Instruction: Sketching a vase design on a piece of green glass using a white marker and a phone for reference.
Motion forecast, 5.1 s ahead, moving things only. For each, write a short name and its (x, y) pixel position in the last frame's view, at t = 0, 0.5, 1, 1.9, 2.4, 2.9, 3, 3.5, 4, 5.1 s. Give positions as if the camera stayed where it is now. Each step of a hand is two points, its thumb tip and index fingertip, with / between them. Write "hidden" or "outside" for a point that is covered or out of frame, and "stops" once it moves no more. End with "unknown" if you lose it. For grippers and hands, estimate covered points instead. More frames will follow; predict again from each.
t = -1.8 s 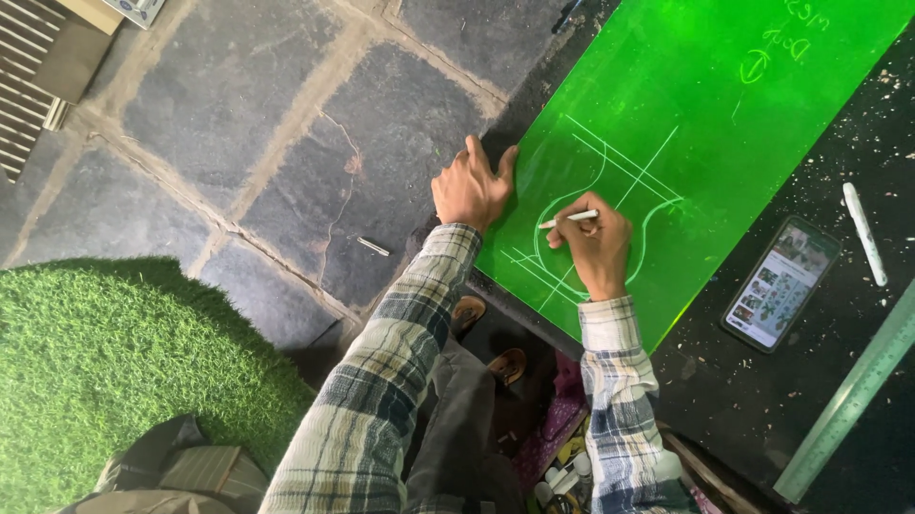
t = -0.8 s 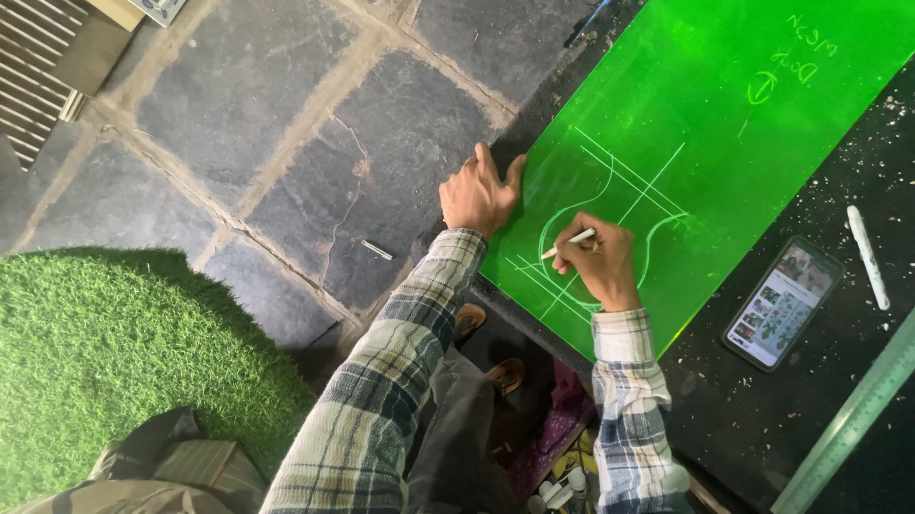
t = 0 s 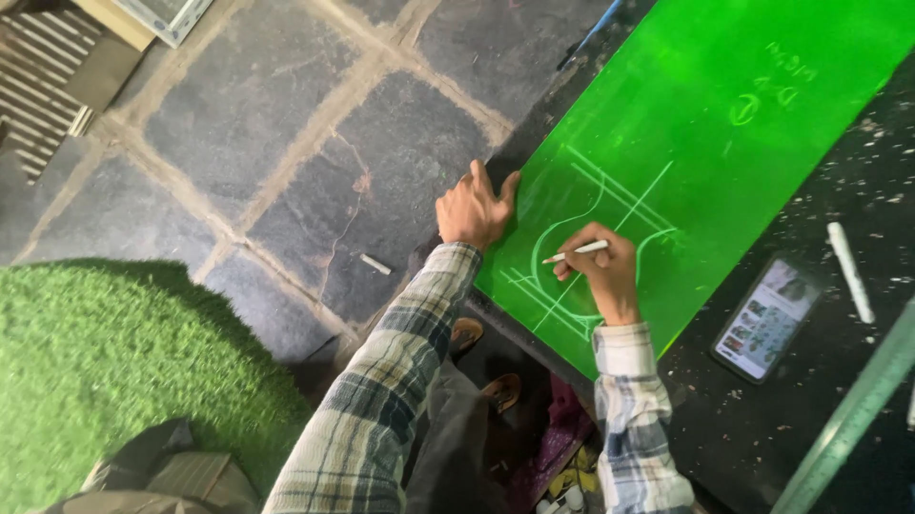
white marking pencil: (576, 251) (711, 368) (684, 400) (679, 414) (686, 413) (687, 408) stops
left hand: (512, 177)/(477, 181) (511, 180)/(474, 181) (515, 244)/(504, 236) (535, 241)/(524, 245) (534, 247)/(522, 250) (531, 257)/(521, 262) (531, 259)/(520, 264) (527, 269)/(522, 273) (513, 237)/(523, 225) (527, 257)/(525, 257)
right hand: (561, 259)/(561, 259) (689, 342)/(708, 332) (618, 379)/(666, 371) (646, 363)/(654, 375) (640, 359)/(655, 373) (641, 356)/(652, 370) (641, 356)/(651, 369) (640, 357)/(647, 368) (644, 359)/(651, 369) (639, 351)/(648, 366)

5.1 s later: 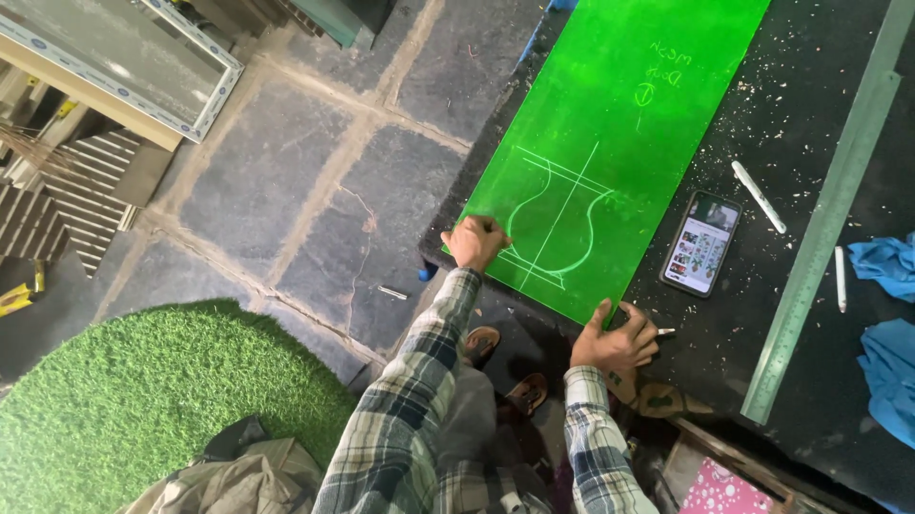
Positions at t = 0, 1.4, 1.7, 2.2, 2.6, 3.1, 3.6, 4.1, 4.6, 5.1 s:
white marking pencil: (658, 333) (660, 334) (659, 334) (658, 331) (658, 327) (637, 336) (624, 342) stops
left hand: (501, 236)/(499, 236) (507, 209)/(500, 212) (502, 214)/(500, 216) (500, 230)/(499, 231) (486, 245)/(484, 247) (442, 243)/(441, 227) (437, 258)/(436, 236) stops
right hand: (607, 295)/(621, 309) (610, 299)/(623, 312) (611, 298)/(623, 312) (610, 295)/(622, 309) (610, 294)/(624, 306) (584, 315)/(607, 308) (563, 326)/(600, 311) stops

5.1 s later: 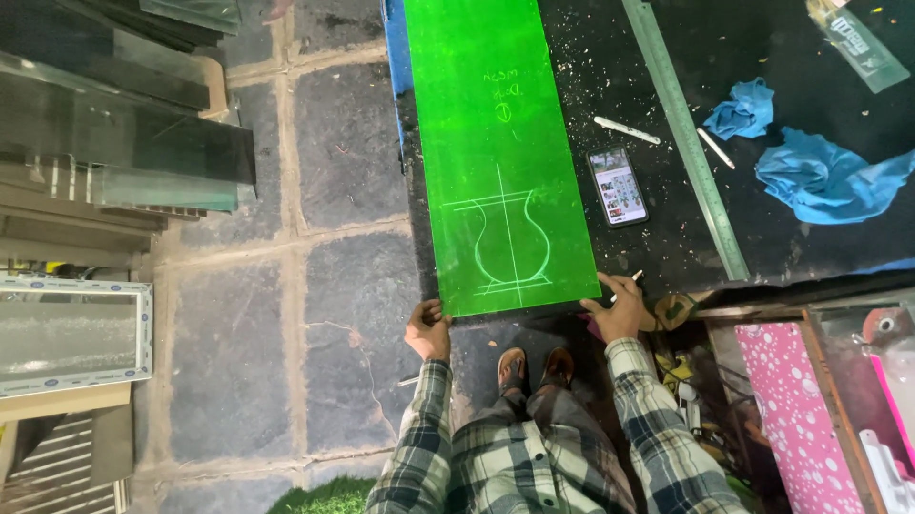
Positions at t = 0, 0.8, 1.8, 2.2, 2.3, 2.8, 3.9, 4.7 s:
white marking pencil: (628, 286) (634, 285) (656, 266) (652, 252) (651, 250) (652, 258) stops
left hand: (447, 316)/(438, 302) (451, 319)/(442, 304) (519, 224)/(522, 224) (517, 226)/(524, 226) (519, 226)/(525, 226) (520, 227)/(524, 227) (515, 221)/(519, 222) (512, 231)/(520, 229)
right hand: (581, 305)/(597, 275) (601, 307)/(608, 275) (631, 275)/(633, 265) (627, 266)/(630, 263) (627, 265)/(629, 263) (625, 271)/(629, 266) (622, 275)/(629, 268) (622, 279)/(628, 270)

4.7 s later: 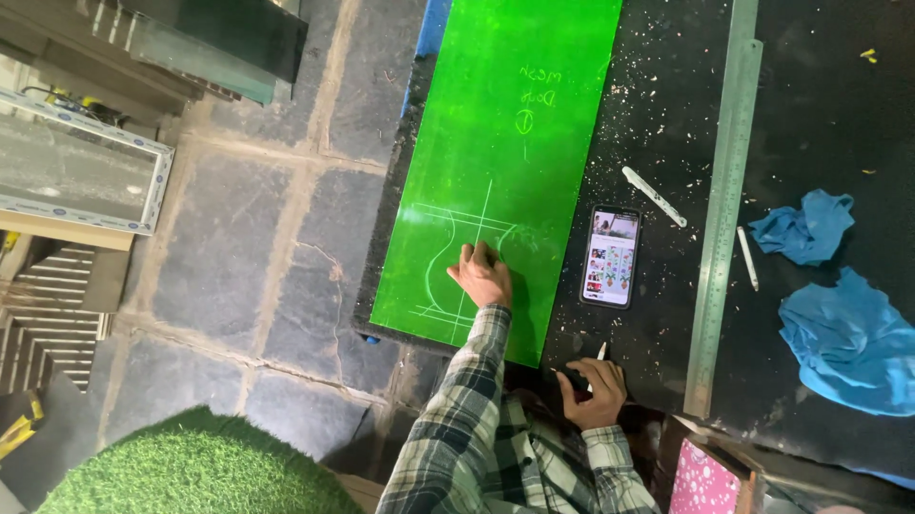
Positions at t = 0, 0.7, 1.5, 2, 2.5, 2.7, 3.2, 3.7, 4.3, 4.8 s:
white marking pencil: (598, 361) (592, 368) (530, 384) (403, 383) (401, 382) (502, 374) (543, 247) (550, 203) (555, 214) (554, 213)
left hand: (487, 258)/(494, 261) (474, 286)/(474, 282) (357, 322)/(362, 319) (361, 392)/(371, 382) (369, 374)/(370, 377) (416, 263)/(418, 258) (452, 228)/(449, 228) (451, 225)/(448, 227) (457, 211)/(452, 219) (449, 210)/(436, 220)
right hand: (562, 371)/(573, 365) (557, 373)/(566, 370) (520, 379)/(532, 362) (415, 385)/(407, 374) (424, 391)/(417, 377) (497, 380)/(496, 366) (502, 284)/(527, 251) (508, 230)/(546, 199) (522, 234)/(548, 211) (522, 231)/(545, 209)

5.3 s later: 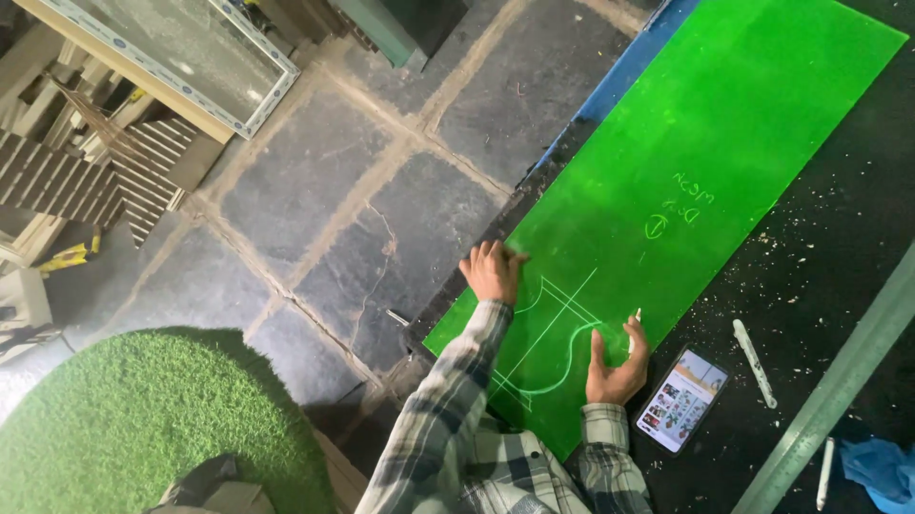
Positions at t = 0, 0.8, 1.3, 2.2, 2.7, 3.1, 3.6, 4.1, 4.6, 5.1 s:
white marking pencil: (633, 330) (671, 393) outside (702, 486) (686, 463) (690, 460) (695, 455) (669, 443) (647, 295) hidden
smartphone: (682, 400) (682, 400) (682, 400) (682, 400) (668, 402) (659, 385) (646, 393) (635, 380) (557, 301) (536, 277)
left hand: (524, 259)/(507, 261) (477, 321)/(464, 309) (423, 401)/(441, 397) (466, 456)/(476, 442) (474, 441)/(481, 424) (504, 494)/(512, 469) (640, 450)/(609, 395) (630, 440)/(600, 380) (552, 354)/(521, 305) (525, 335)/(496, 281)
right hand: (594, 334)/(626, 325) (653, 388)/(679, 384) outside/(700, 513) (655, 459)/(704, 460) (639, 453)/(692, 428) (628, 437)/(693, 404) (656, 442)/(677, 413) (661, 408)/(652, 383) (613, 302)/(606, 273) (524, 301)/(515, 265)

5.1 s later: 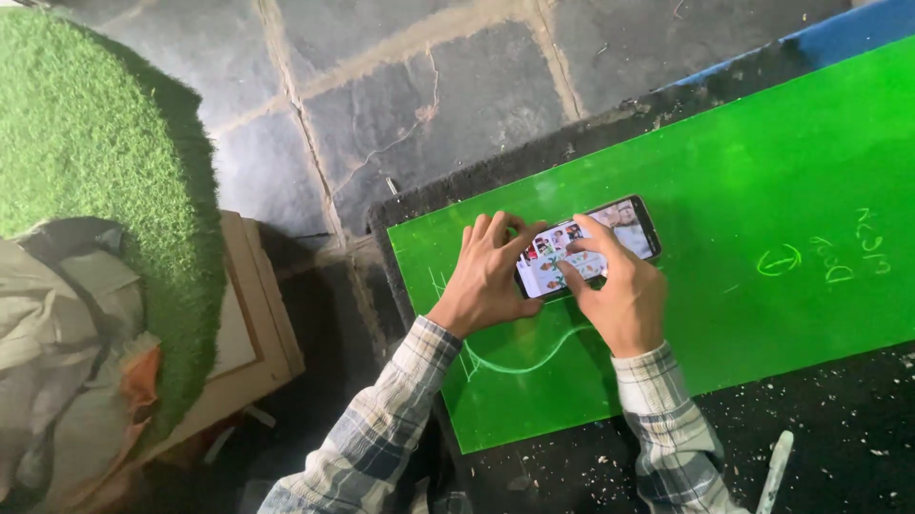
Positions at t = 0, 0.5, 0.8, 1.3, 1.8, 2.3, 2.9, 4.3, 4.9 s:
white marking pencil: hidden hidden hidden (688, 241) (648, 234) (618, 242) (615, 249) (611, 243) (607, 242)
smartphone: (586, 248) (575, 233) (574, 233) (550, 209) (550, 213) (540, 197) stops
left hand: (533, 304)/(540, 225) (531, 291)/(534, 212) (528, 289)/(531, 211) (512, 266)/(510, 192) (510, 264)/(509, 190) (501, 255)/(494, 159) (445, 158)/(414, 204) (440, 158)/(413, 199) (442, 155)/(415, 197)
right hand: (560, 266)/(578, 218) (547, 256)/(575, 207) (550, 253)/(577, 206) (749, 217)/(688, 230) (665, 217)/(642, 235) (609, 244)/(608, 238) (603, 255)/(601, 252) (599, 244)/(597, 243) (596, 241)/(596, 238)

